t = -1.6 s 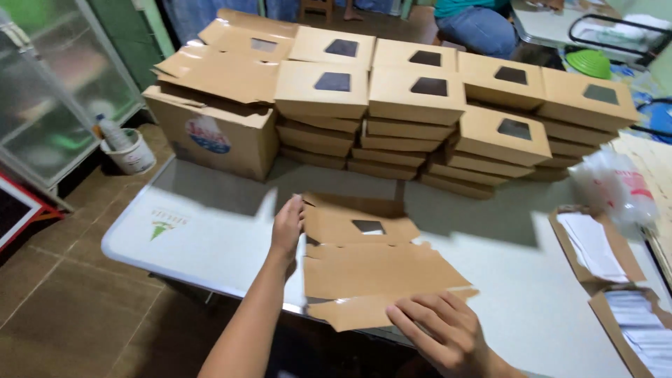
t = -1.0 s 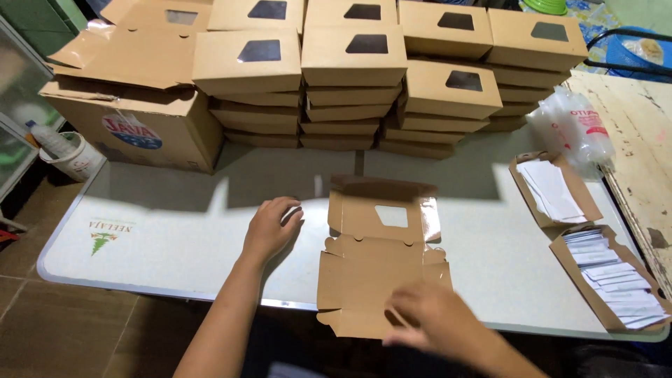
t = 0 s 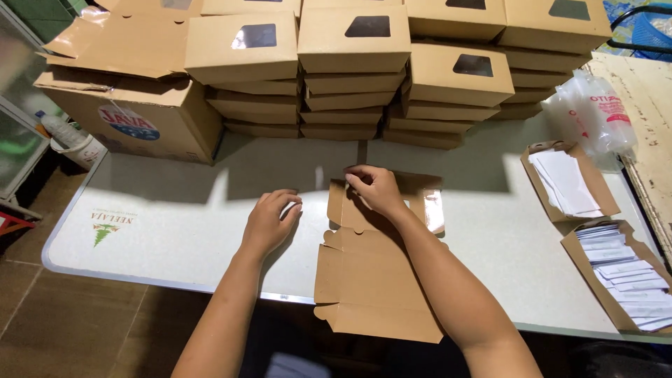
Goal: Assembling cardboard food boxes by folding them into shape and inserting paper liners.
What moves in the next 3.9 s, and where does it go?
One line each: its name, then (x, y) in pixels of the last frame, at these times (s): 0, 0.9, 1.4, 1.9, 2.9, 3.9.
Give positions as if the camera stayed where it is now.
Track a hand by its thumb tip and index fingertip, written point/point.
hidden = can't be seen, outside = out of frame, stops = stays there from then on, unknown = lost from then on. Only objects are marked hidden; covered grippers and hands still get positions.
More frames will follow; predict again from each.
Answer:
left hand: (299, 207)/(300, 201) (334, 183)/(333, 185) (343, 185)/(341, 186) (344, 186)/(344, 187) (338, 181)/(342, 187) (341, 181)/(344, 179)
right hand: (350, 177)/(346, 172) (353, 186)/(351, 185) stops

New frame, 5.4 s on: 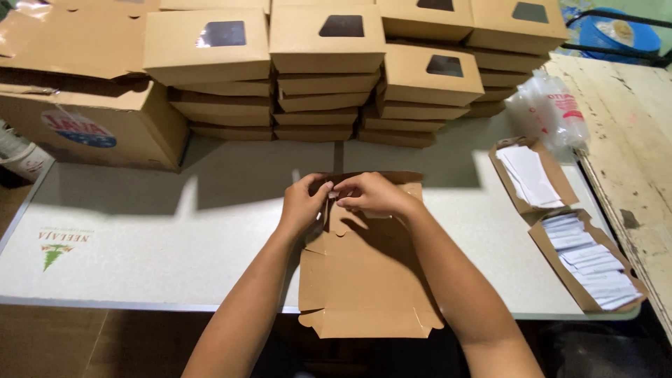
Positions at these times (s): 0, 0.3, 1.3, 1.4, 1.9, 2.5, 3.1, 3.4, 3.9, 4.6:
cardboard food box blank with window: (363, 257) (369, 258) (381, 263) stops
left hand: (330, 183)/(327, 176) (331, 186)/(328, 178) (415, 180)/(412, 186) (411, 187)/(411, 190) (397, 198)/(401, 196) (404, 195)/(404, 195) (406, 194)/(406, 195) (405, 193)/(403, 193) stops
right hand: (342, 205)/(335, 195) (423, 175)/(430, 168) (416, 196)/(415, 195) (415, 195)/(415, 196) (414, 193)/(411, 197) (417, 194)/(413, 200) (415, 192)/(415, 198) (415, 192)/(413, 195) (413, 188)/(413, 195) (418, 195)/(413, 194)

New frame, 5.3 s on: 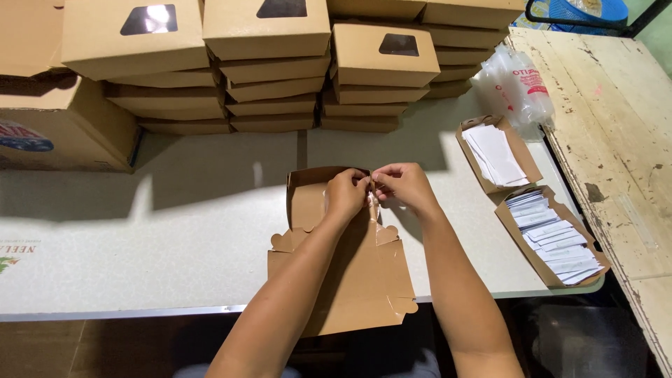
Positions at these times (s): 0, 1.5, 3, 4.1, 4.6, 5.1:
cardboard food box blank with window: (344, 254) (341, 252) (320, 202) (321, 200) (332, 188) (328, 186)
left hand: (365, 178)/(364, 177) (291, 178)/(287, 171) (278, 244)/(287, 238) (318, 245)/(318, 238) (330, 235)/(332, 225) (312, 229)/(324, 207)
right hand: (376, 179)/(373, 177) (369, 177)/(371, 172) (355, 242)/(346, 237) (349, 221)/(344, 219) stops

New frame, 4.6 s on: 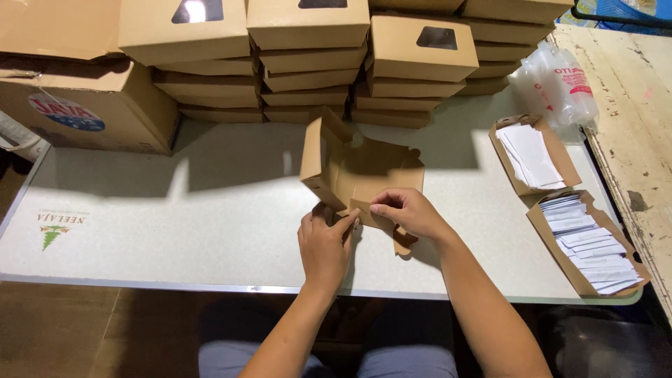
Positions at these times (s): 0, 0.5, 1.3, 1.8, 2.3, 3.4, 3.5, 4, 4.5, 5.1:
cardboard food box blank with window: (359, 178) (355, 177) (361, 175) (364, 174) (362, 171) (374, 167) (375, 166) (375, 170) (367, 166) (365, 163)
left hand: (355, 225)/(357, 215) (337, 219)/(350, 197) (351, 218)/(352, 212) (338, 212)/(354, 195) (343, 207)/(350, 199) (368, 210)/(371, 207) (367, 210)/(366, 207) (365, 205)/(363, 202) (363, 198)/(365, 199) (366, 199)/(369, 201)
right hand: (373, 212)/(368, 210) (373, 209)/(369, 207) (373, 208)/(369, 216) (369, 207)/(365, 209) (368, 208)/(363, 208) (372, 216)/(382, 199) (372, 217)/(383, 194) (400, 244)/(397, 229) (389, 231)/(385, 227) (379, 218)/(378, 210)

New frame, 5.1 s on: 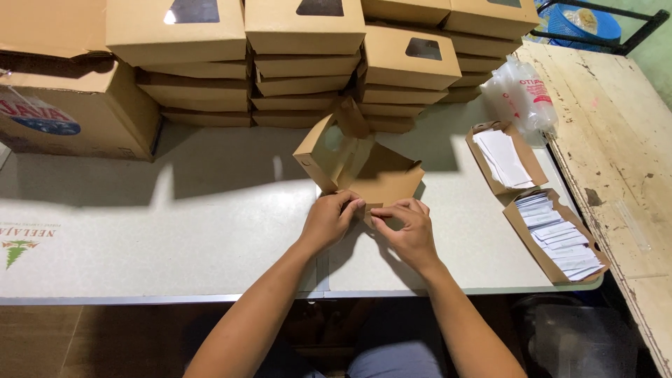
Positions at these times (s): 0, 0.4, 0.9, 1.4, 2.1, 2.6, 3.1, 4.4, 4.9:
right hand: (374, 220)/(373, 213) (373, 222)/(384, 203) (370, 222)/(383, 205) (371, 217)/(387, 207) (365, 219)/(403, 192) (370, 216)/(397, 199) (373, 211)/(400, 203) (376, 214)/(380, 214) (375, 213)/(382, 213)

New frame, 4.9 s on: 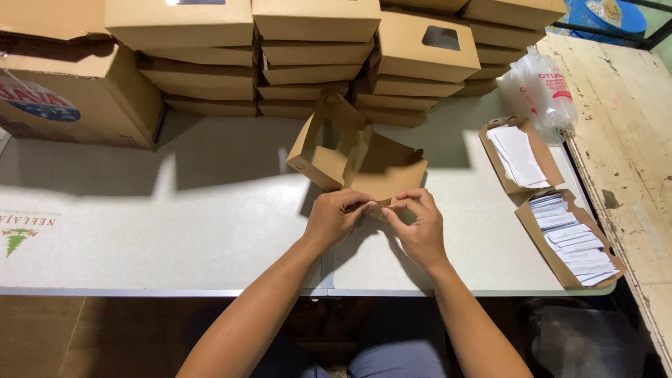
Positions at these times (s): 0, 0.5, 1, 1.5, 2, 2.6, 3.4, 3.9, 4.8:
cardboard food box blank with window: (359, 162) (362, 158) (365, 157) (364, 168) (385, 187) (385, 181) stops
folded brown window box: (428, 46) (428, 46) (428, 46) (428, 46) (428, 46) (481, 98) (445, 75) (418, 73) (418, 73)
folded brown window box: (419, 85) (419, 85) (419, 85) (419, 85) (419, 85) (419, 85) hidden hidden (530, 85)
left hand: (373, 204)/(375, 203) (369, 206)/(375, 201) (372, 218)/(376, 213) (366, 232)/(350, 225) (361, 236)/(345, 229) (363, 230)/(348, 225) stops
right hand: (383, 210)/(390, 210) (382, 211)/(390, 210) (386, 218)/(383, 216) (430, 215)/(422, 204) (508, 228)/(466, 194) (471, 125)/(489, 125) (412, 100)/(422, 81) (414, 97)/(442, 67) (489, 79)/(558, 42)

